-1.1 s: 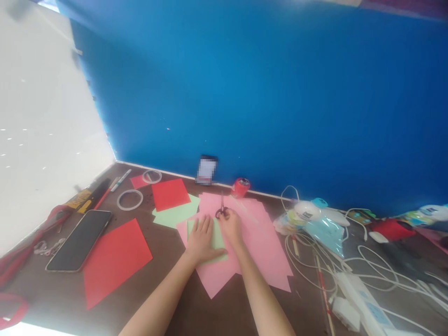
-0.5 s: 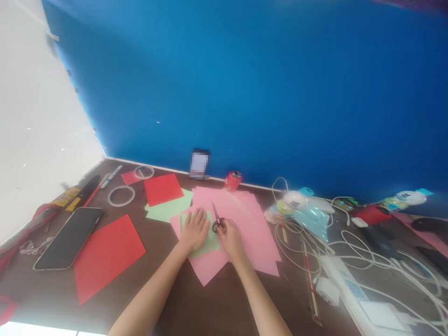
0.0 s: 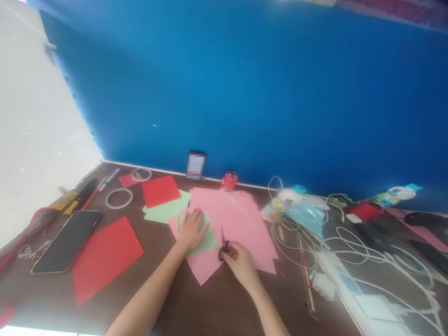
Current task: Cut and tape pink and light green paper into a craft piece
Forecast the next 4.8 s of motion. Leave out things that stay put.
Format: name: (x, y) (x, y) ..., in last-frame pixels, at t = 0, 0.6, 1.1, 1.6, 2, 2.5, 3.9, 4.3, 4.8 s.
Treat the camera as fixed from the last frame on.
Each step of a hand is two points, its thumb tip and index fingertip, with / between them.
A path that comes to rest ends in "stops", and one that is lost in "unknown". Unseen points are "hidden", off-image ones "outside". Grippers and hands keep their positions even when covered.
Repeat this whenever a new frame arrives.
black-handled scissors: (223, 245) (226, 227) (223, 225) (226, 218) (229, 219) (226, 221) (230, 221) stops
light green paper square: (199, 234) (199, 234) (201, 232) (193, 221) (193, 221) (194, 225) (193, 248) stops
left hand: (207, 225)/(203, 212) (201, 225)/(203, 212) (199, 218)/(199, 207) (182, 204)/(183, 206) (183, 203)/(184, 206) (186, 207)/(186, 211) (194, 219)/(194, 213) (194, 217)/(194, 213) (195, 220)/(195, 215)
right hand: (224, 250)/(225, 251) (218, 228)/(220, 227) (216, 232)/(219, 226) (230, 227)/(230, 218) (232, 227)/(233, 218) (230, 228)/(229, 221) (228, 227)/(236, 219) (238, 224)/(234, 223) (216, 230)/(212, 226)

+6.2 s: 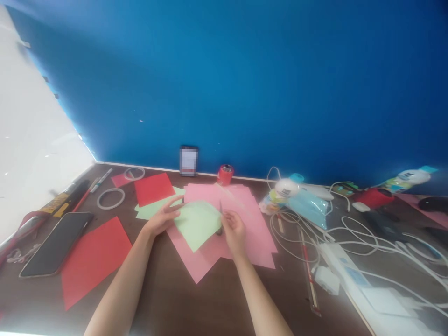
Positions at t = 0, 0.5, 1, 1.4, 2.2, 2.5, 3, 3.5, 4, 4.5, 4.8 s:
black-handled scissors: (223, 212) (222, 216) (223, 214) (216, 225) stops
light green paper square: (197, 223) (191, 206) (180, 197) (181, 198) (186, 203) stops
left hand: (179, 210)/(184, 197) (184, 211)/(184, 198) (175, 203)/(171, 191) (174, 201)/(170, 190) (180, 207)/(178, 194) stops
right hand: (222, 216)/(223, 212) (224, 220)/(229, 217) (228, 221)/(228, 219) (217, 224)/(218, 236) (217, 224)/(216, 233) (216, 224)/(217, 233) stops

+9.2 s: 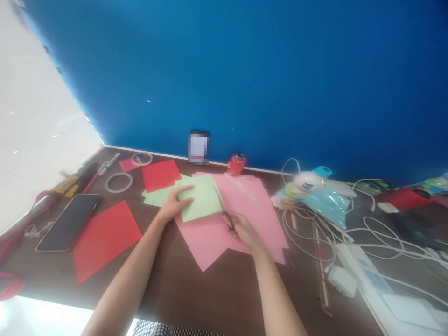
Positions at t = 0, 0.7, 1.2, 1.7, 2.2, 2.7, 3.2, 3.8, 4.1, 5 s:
left hand: (193, 198)/(193, 187) (194, 199)/(194, 187) (198, 204)/(199, 192) stops

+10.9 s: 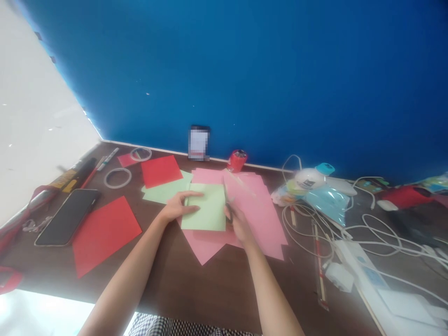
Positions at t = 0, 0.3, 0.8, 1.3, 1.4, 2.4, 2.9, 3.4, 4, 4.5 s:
black-handled scissors: (226, 203) (226, 202) (228, 204) (241, 203) (242, 203) (256, 198) (252, 202) (250, 199) (255, 203) (255, 203)
light green paper square: (204, 206) (204, 205) (203, 206) (165, 172) (163, 170) (154, 171) stops
thin white tape roll: (118, 177) (118, 177) (118, 177) (118, 177) (118, 177) (118, 177) (118, 177) (125, 174) (211, 196) (208, 196)
right hand: (224, 206)/(221, 208) (224, 206)/(222, 212) (224, 208)/(222, 211) (243, 204)/(235, 211) (244, 204)/(236, 211) (256, 205)/(255, 200) (249, 208)/(242, 202) (245, 206)/(240, 201) (222, 212)/(219, 198) (219, 212)/(212, 210)

